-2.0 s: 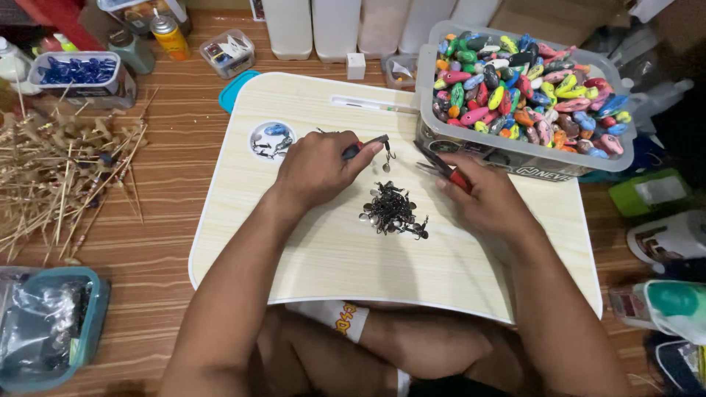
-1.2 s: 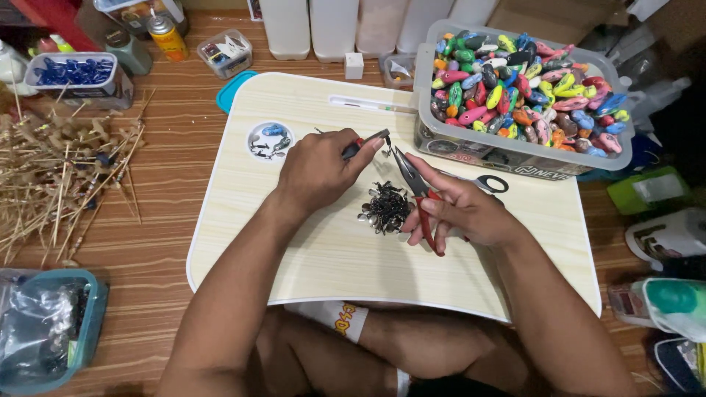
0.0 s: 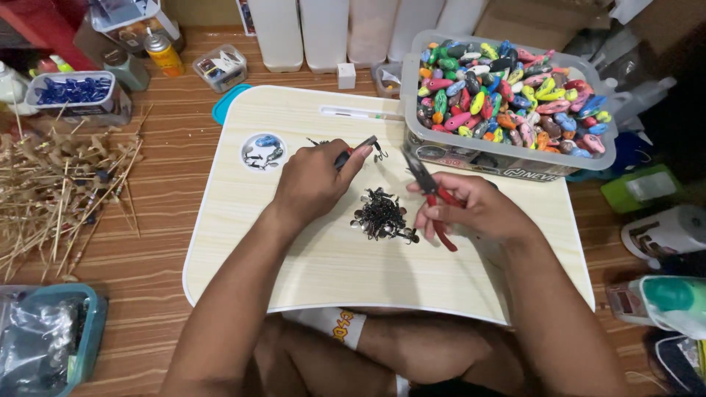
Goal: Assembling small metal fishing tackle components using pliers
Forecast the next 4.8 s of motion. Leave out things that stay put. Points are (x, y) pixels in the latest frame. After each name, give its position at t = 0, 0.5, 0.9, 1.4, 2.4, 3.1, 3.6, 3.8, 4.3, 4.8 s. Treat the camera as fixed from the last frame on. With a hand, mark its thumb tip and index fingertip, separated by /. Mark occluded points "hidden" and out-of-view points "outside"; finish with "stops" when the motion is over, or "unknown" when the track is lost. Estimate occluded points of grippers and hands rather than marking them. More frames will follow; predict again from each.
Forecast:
flat-nose pliers with red and dark blue handles: (346, 156) (370, 171) (368, 166) (369, 169) (311, 127) (313, 133) (326, 138) (327, 141) (335, 145) (336, 145)
red-handled needle-nose pliers: (432, 196) (438, 182) (457, 160) (453, 162) (439, 178) (433, 182) (418, 219) (420, 211) (424, 205) (387, 247)
black fishing hook with swivel and spinner blade: (379, 152) (407, 170) (421, 174) (419, 173) (328, 159) (328, 159) hidden hidden hidden hidden
left hand: (365, 150)/(347, 165) (387, 169)/(372, 187) (388, 171)/(387, 173) (390, 177)/(389, 178) (319, 138)/(316, 131) (324, 140)/(318, 135) (338, 147)/(328, 145) (338, 149)/(329, 146) (346, 155)/(338, 150) (348, 155)/(338, 149)
right hand: (429, 214)/(411, 194) (413, 177)/(416, 170) (442, 159)/(434, 169) (437, 162)/(431, 172) (417, 179)/(416, 172) (415, 194)/(416, 186) (414, 245)/(415, 221) (416, 227)/(417, 216) (420, 221)/(420, 207) (388, 246)/(376, 237)

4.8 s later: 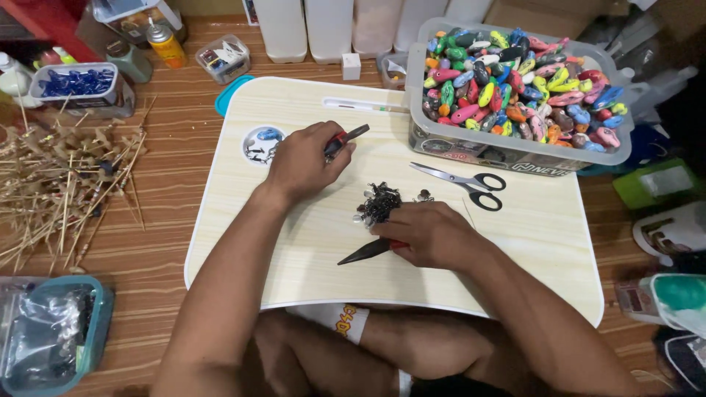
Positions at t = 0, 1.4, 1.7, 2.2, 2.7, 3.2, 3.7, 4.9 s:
flat-nose pliers with red and dark blue handles: (339, 140) (377, 177) (367, 159) (380, 167) (368, 157) (377, 167) (378, 172) (352, 149)
red-handled needle-nose pliers: (389, 243) (435, 183) (436, 183) (432, 193) (446, 167) (446, 177) (444, 181) (433, 170)
black fishing hook with swivel and spinner blade: hidden hidden hidden (406, 178) (414, 168) (416, 165) (416, 169) (388, 151)
left hand: (350, 149)/(340, 144) (379, 196)/(377, 183) (375, 179)/(378, 169) (407, 176)/(402, 168) (378, 157)/(383, 160) (386, 169)/(392, 166) (390, 171)/(388, 178) (367, 149)/(353, 155)
right hand: (390, 241)/(378, 232) (423, 190)/(422, 177) (423, 186)/(423, 175) (404, 193)/(409, 187) (419, 163)/(426, 161) (422, 176)/(428, 181) (419, 178)/(426, 183) (423, 186)/(419, 134)

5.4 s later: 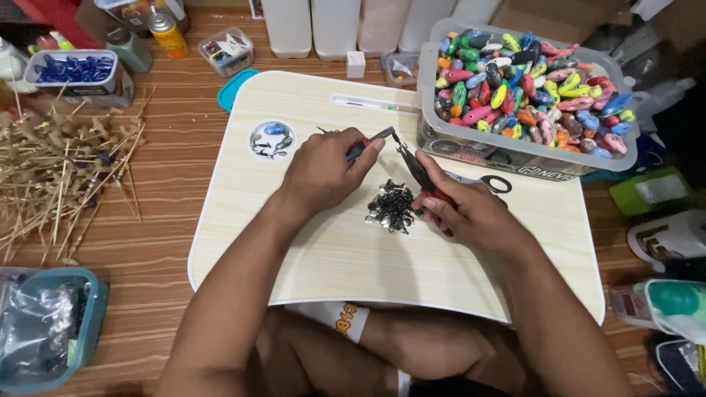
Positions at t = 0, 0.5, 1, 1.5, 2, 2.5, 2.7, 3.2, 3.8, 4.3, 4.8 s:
flat-nose pliers with red and dark blue handles: (362, 147) (370, 155) (369, 154) (371, 154) (369, 152) (351, 148) (352, 151) (361, 160) (363, 163) (363, 161) (356, 143)
red-handled needle-nose pliers: (429, 189) (429, 190) (427, 191) (427, 192) (421, 194) (448, 179) (442, 183) (439, 186) (438, 190) (435, 191) (445, 179)
black fishing hook with swivel and spinner blade: (399, 144) (403, 147) (401, 151) (405, 150) (402, 153) (386, 156) (386, 157) (392, 168) (393, 172) (394, 169) (391, 144)
left hand: (380, 145)/(362, 152) (387, 153)/(371, 161) (386, 155)/(369, 161) (390, 153)/(373, 162) (389, 152)/(370, 158) (373, 147)/(350, 154) (374, 152)/(351, 162) (379, 163)/(358, 171) (380, 168)/(358, 174) (385, 163)/(362, 174) (375, 142)/(352, 153)
right hand: (429, 203)/(417, 153) (426, 203)/(414, 153) (424, 199)/(414, 155) (424, 196)/(416, 152) (421, 198)/(416, 151) (440, 196)/(433, 146) (438, 199)/(428, 155) (439, 199)/(419, 165) (436, 202)/(415, 174) (434, 200)/(413, 169) (441, 191)/(438, 136)

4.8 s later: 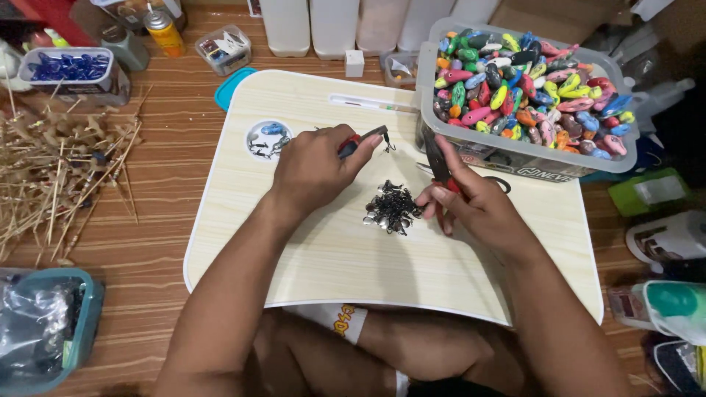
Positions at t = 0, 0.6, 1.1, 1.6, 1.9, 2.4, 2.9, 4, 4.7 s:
flat-nose pliers with red and dark blue handles: (354, 143) (359, 148) (361, 151) (362, 151) (348, 141) (322, 132) (309, 131) (360, 159) (364, 164)
red-handled needle-nose pliers: (443, 180) (424, 200) (424, 200) (427, 197) (435, 192) (449, 173) (455, 170) (443, 195) (442, 198)
black fishing hook with swivel and spinner blade: (389, 144) (395, 147) (396, 152) (398, 152) (384, 140) (355, 133) (360, 151) stops
left hand: (373, 143)/(351, 153) (378, 149)/(355, 155) (381, 153)/(358, 157) (382, 150)/(360, 159) (366, 138)/(346, 147) (341, 129)/(320, 140) (325, 139)/(307, 136) (372, 172)/(366, 166) (377, 174)/(372, 168)
right hand: (439, 191)/(437, 136) (429, 204)/(414, 157) (420, 211)/(410, 159) (422, 214)/(410, 156) (435, 215)/(421, 161) (430, 190)/(426, 170) (442, 177)/(436, 156) (450, 213)/(443, 205) (447, 217)/(443, 206)

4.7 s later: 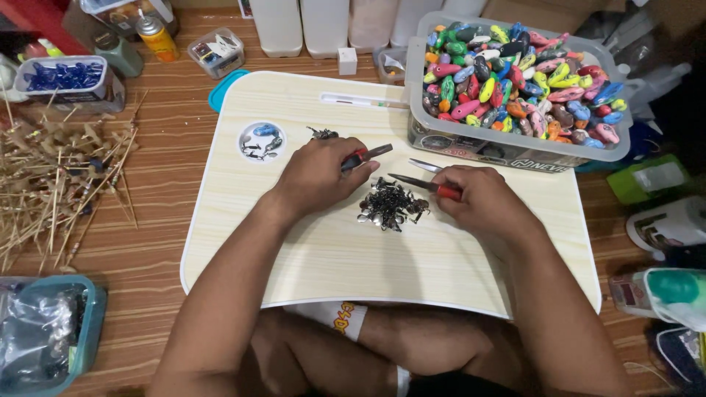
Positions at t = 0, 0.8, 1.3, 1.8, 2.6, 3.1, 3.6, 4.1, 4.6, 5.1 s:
flat-nose pliers with red and dark blue handles: (357, 158) (390, 185) (387, 179) (375, 163) (373, 165) (371, 162) (379, 167) stops
red-handled needle-nose pliers: (438, 189) (450, 178) (458, 173) (440, 181) (447, 178) (451, 179) (466, 161) (459, 176) (457, 166) (453, 166)
black fishing hook with swivel and spinner blade: hidden (419, 183) (417, 179) (409, 175) (411, 176) (411, 177) (425, 167) (413, 182) stops
left hand: (370, 167)/(366, 162) (406, 203)/(408, 191) (404, 194)/(406, 182) (401, 180)/(400, 163) (393, 175)/(394, 163) (391, 176)/(390, 162) (396, 186)/(395, 170) (401, 198)/(408, 176) (402, 179)/(403, 168) (404, 180)/(404, 169)
right hand: (443, 208)/(439, 197) (425, 194)/(427, 185) (425, 186)/(430, 158) (417, 201)/(415, 172) (421, 189)/(423, 174) (419, 188)/(425, 177) (439, 168)/(433, 169) (430, 185)/(427, 177) stops

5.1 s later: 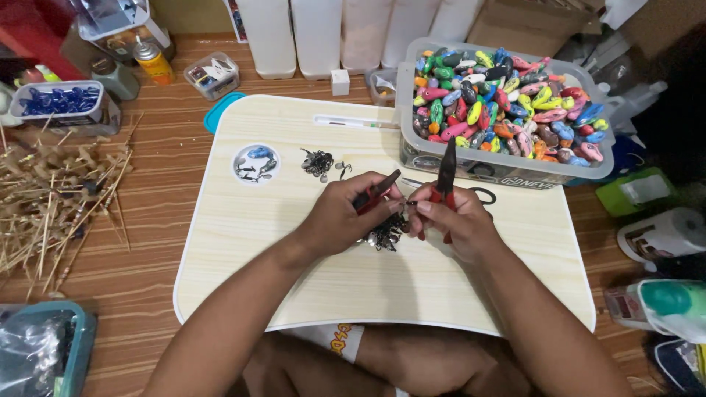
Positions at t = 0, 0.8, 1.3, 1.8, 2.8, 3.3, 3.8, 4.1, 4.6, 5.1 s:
flat-nose pliers with red and dark blue handles: (372, 195) (375, 199) (371, 198) (367, 188) (376, 198) (372, 198) (384, 211) (383, 208) (373, 194) (372, 193)
red-handled needle-nose pliers: (443, 192) (440, 194) (439, 196) (442, 192) (451, 191) (446, 210) (440, 217) (441, 213) (449, 208) (443, 208)
left hand: (396, 207)/(396, 197) (402, 219)/(401, 197) (397, 219)/(396, 199) (390, 199)/(389, 188) (399, 208)/(398, 205) (400, 212)/(395, 198) (400, 216)/(401, 209) (402, 213)/(404, 204) (384, 203)/(394, 197) (384, 202)/(382, 196)

